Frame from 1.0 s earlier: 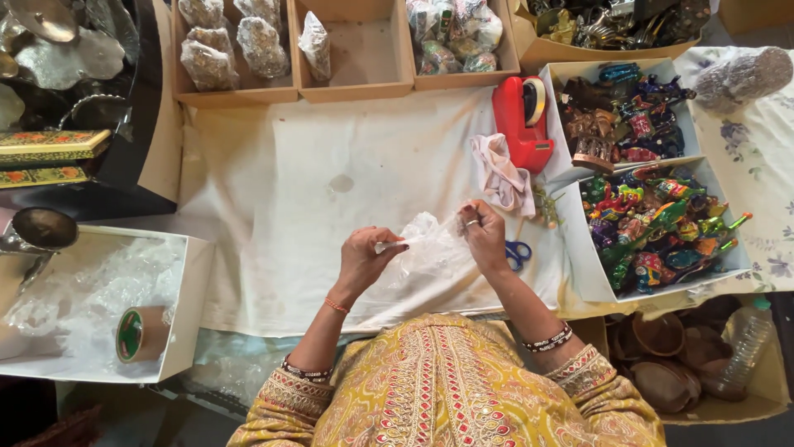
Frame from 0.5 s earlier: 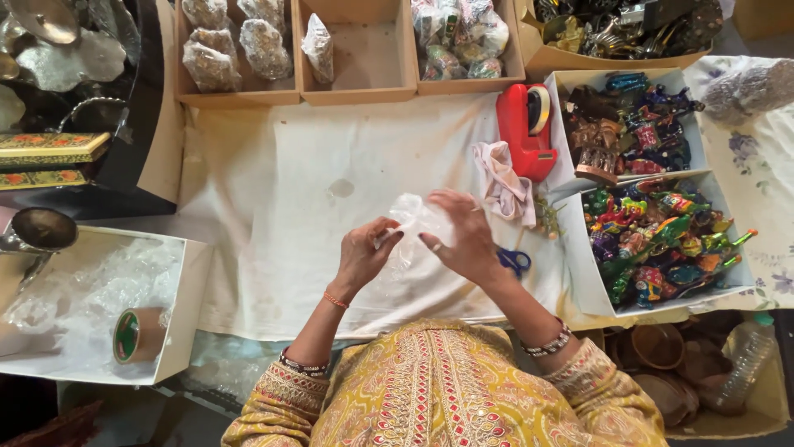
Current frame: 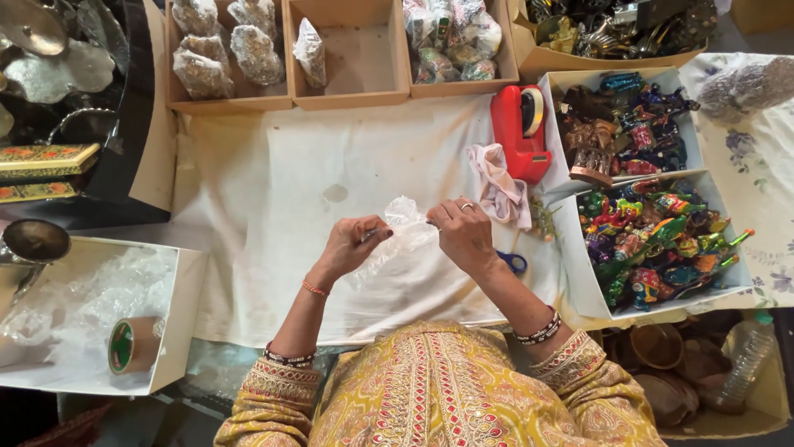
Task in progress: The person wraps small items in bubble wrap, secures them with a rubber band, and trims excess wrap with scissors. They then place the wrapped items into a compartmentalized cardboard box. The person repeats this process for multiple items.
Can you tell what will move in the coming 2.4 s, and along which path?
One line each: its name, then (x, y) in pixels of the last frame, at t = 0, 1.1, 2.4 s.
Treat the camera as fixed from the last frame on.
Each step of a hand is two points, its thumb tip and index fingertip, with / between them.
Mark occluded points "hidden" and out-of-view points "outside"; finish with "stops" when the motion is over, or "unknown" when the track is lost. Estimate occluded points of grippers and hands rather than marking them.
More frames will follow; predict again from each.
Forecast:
clear bubble wrap sheet: (404, 236) (424, 240) (397, 233)
left hand: (390, 232)/(385, 234) (412, 250)/(416, 226) (361, 224)/(367, 228)
right hand: (432, 219)/(434, 218) (430, 217)/(425, 204) (439, 212)/(436, 214)

